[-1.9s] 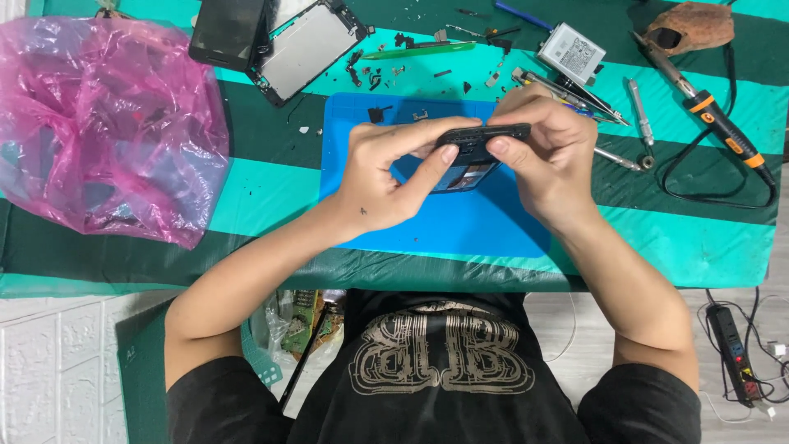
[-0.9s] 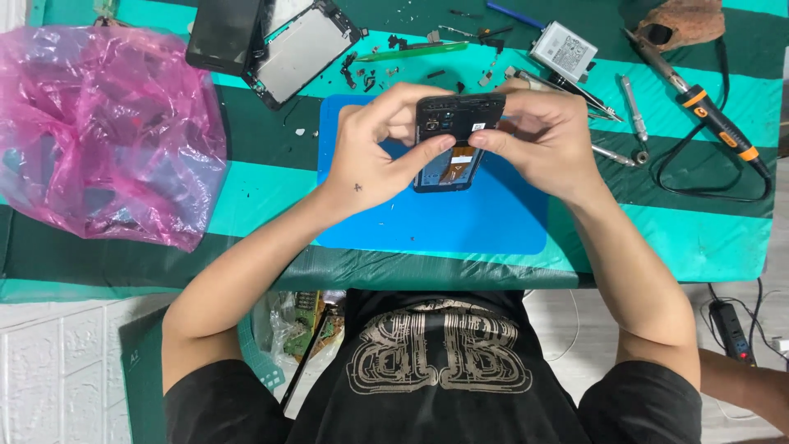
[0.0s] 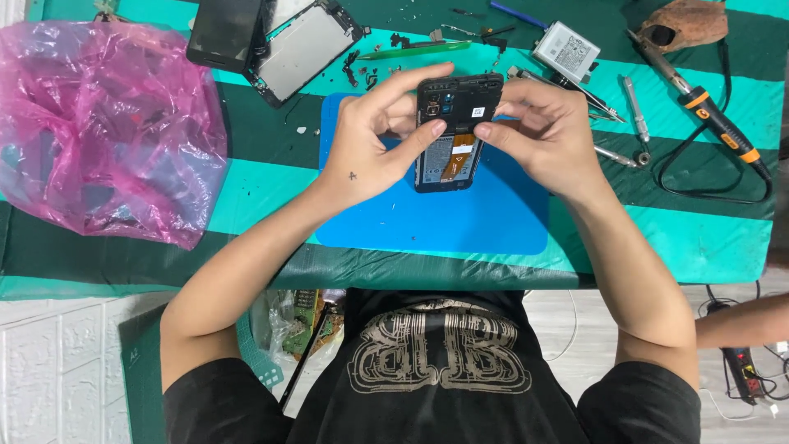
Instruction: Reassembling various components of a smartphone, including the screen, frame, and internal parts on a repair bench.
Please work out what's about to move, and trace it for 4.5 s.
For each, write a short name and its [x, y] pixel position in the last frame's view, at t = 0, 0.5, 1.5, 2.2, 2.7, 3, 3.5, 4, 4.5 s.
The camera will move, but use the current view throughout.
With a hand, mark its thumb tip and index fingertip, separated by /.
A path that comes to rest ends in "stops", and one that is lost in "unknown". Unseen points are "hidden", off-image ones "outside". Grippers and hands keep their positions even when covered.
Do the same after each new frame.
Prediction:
opened smartphone chassis with battery: [454, 131] [455, 135] [449, 142] [451, 144] [462, 155] [470, 162] [476, 164] [458, 149] [451, 146]
left hand: [442, 122]/[445, 69] [446, 124]/[451, 82] [449, 131]/[444, 90] [453, 139]/[449, 94] [462, 158]/[463, 121] [463, 163]/[473, 136] [465, 171]/[466, 143] [454, 147]/[457, 104] [423, 113]/[441, 102]
right hand: [478, 128]/[480, 106] [477, 129]/[485, 109] [485, 128]/[479, 125] [481, 123]/[480, 95] [481, 143]/[480, 114] [471, 145]/[478, 129] [464, 159]/[468, 134] [495, 119]/[484, 99] [477, 125]/[474, 98]

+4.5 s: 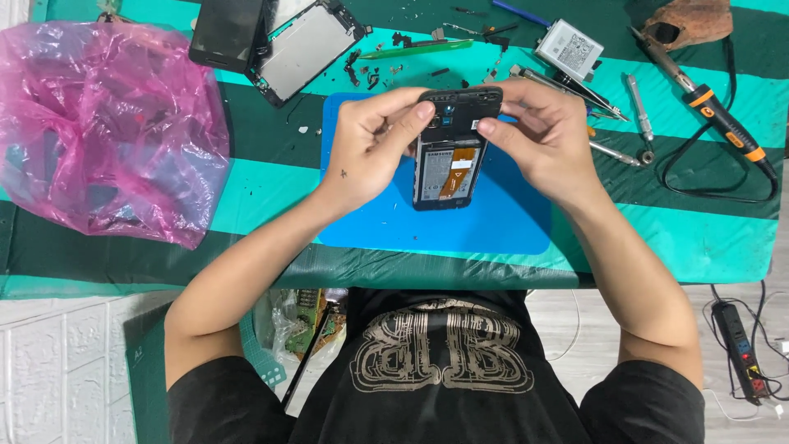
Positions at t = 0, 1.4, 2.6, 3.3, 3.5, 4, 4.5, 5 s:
opened smartphone chassis with battery: [454, 146] [415, 84] [427, 74] [470, 69] [471, 70] [466, 75] [447, 86] [494, 71]
left hand: [425, 112]/[443, 101] [367, 65]/[372, 44] [407, 94]/[396, 57] [459, 142]/[416, 48] [472, 157]/[423, 48] [468, 157]/[435, 52] [400, 84]/[467, 81] [402, 79]/[458, 98]
right hand: [480, 124]/[477, 98] [458, 159]/[445, 133] [489, 124]/[472, 88] [474, 121]/[483, 89] [466, 133]/[478, 98] [489, 126]/[477, 104] [486, 97]/[476, 91] [526, 68]/[519, 80]

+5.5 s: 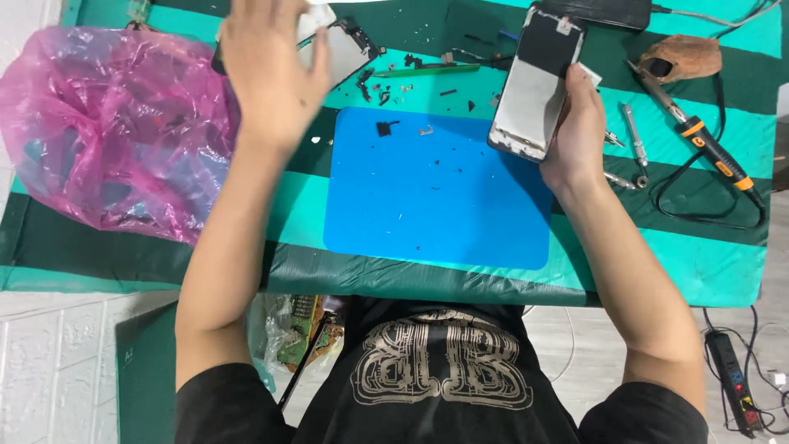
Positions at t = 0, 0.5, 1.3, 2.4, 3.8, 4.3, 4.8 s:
opened smartphone chassis with battery: [536, 84] [520, 92] [513, 98] [513, 104] stops
black phone back cover: hidden hidden hidden hidden hidden [323, 50] [315, 69]
black smartphone with dark screen: [222, 52] [222, 52] [222, 52] [222, 52] hidden [319, 38] [336, 35]
small display assembly with grey backplate: [330, 58] [325, 56] [324, 61] [278, 85] stops
left hand: [322, 32]/[306, 16] [332, 72]/[319, 40] [333, 61]/[336, 51] unknown
right hand: [576, 70]/[555, 59] [558, 74]/[541, 66] [549, 79]/[530, 71] [545, 88]/[538, 99] [539, 90]/[535, 103] stops

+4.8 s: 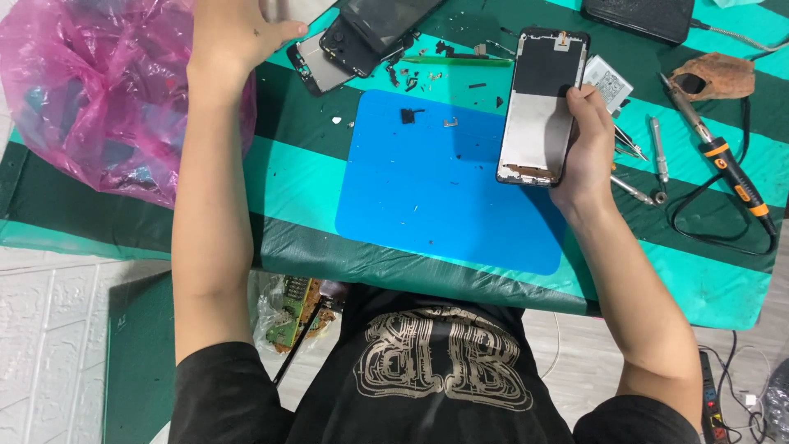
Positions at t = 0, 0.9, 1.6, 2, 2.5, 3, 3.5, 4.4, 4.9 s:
opened smartphone chassis with battery: [542, 107] [539, 108] [538, 85] [515, 103] [511, 109] [519, 103] [526, 105] [526, 111] [526, 112]
thin screen panel with silver back: hidden hidden [456, 80] [481, 82] [501, 96] [511, 95] [520, 99] [520, 104] [521, 106]
right hand: [574, 93]/[568, 105] [572, 91]/[539, 90] [570, 98]/[559, 68] [508, 136]/[532, 86] [490, 152]/[527, 97] [497, 145]/[536, 90] [501, 145]/[548, 85] [503, 145]/[545, 85] [503, 144]/[541, 88]

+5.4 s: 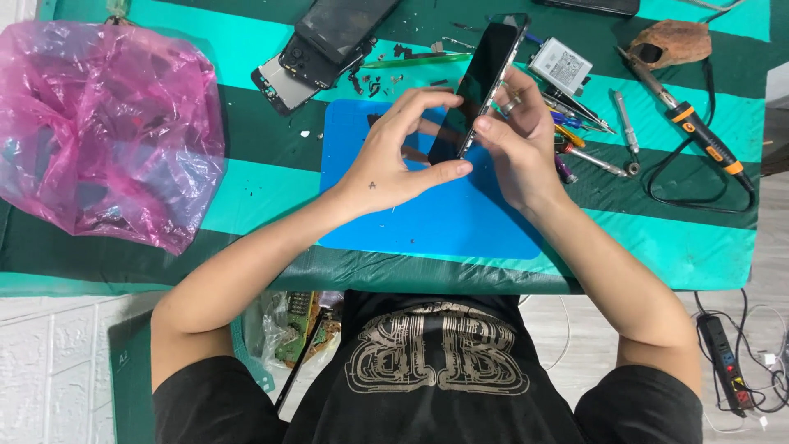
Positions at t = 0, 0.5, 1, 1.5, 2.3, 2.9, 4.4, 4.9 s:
opened smartphone chassis with battery: [485, 96] [472, 109] [477, 107] [502, 88] [512, 81] [486, 87] stops
thin screen panel with silver back: [476, 91] [468, 107] [470, 102] [455, 79] [444, 66] [427, 89] [238, 18] hidden
black phone back cover: [313, 59] [313, 59] [313, 59] [313, 59] [313, 59] [313, 59] [313, 59] [298, 19]
left hand: [467, 166]/[461, 105] [465, 171]/[461, 93] [461, 162]/[457, 88] [434, 132]/[447, 79] [393, 77]/[437, 77] [409, 79]/[436, 91] [288, 62]/[291, 42] outside/[216, 8]
right hand: [480, 122]/[501, 75] [461, 142]/[494, 73] [468, 131]/[493, 73] [529, 104]/[502, 65] [552, 83]/[517, 53] [516, 92]/[493, 58] [508, 90]/[504, 78] [524, 79]/[479, 66]

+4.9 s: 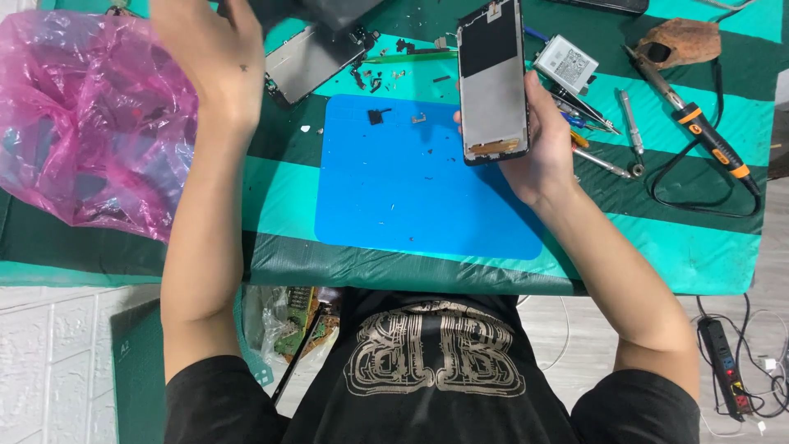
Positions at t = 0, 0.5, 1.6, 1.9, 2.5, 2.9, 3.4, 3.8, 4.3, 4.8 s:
opened smartphone chassis with battery: [493, 81] [481, 79] [466, 106] [485, 97] [483, 107] [483, 105] [481, 107] [478, 112] [460, 136] [460, 143]
black phone back cover: [302, 10] [345, 17] [443, 60] [455, 54] [440, 54] [428, 54] [423, 57] [418, 58] [410, 68] [413, 76]
left hand: outside outside/[261, 19] [401, 73]/[399, 21] [386, 65]/[398, 40] [375, 71]/[394, 44] [359, 52]/[380, 26] [359, 54]/[376, 30] [353, 56]/[374, 27] [356, 43]/[366, 36] [362, 47]/[361, 43]
right hand: [531, 75]/[485, 61] [561, 77]/[476, 65] [530, 86]/[502, 80] [577, 66]/[526, 59] [565, 71]/[516, 69] [570, 69]/[518, 67] [567, 71]/[513, 69] [566, 69]/[512, 71] [544, 72]/[499, 89] [543, 72]/[499, 88]

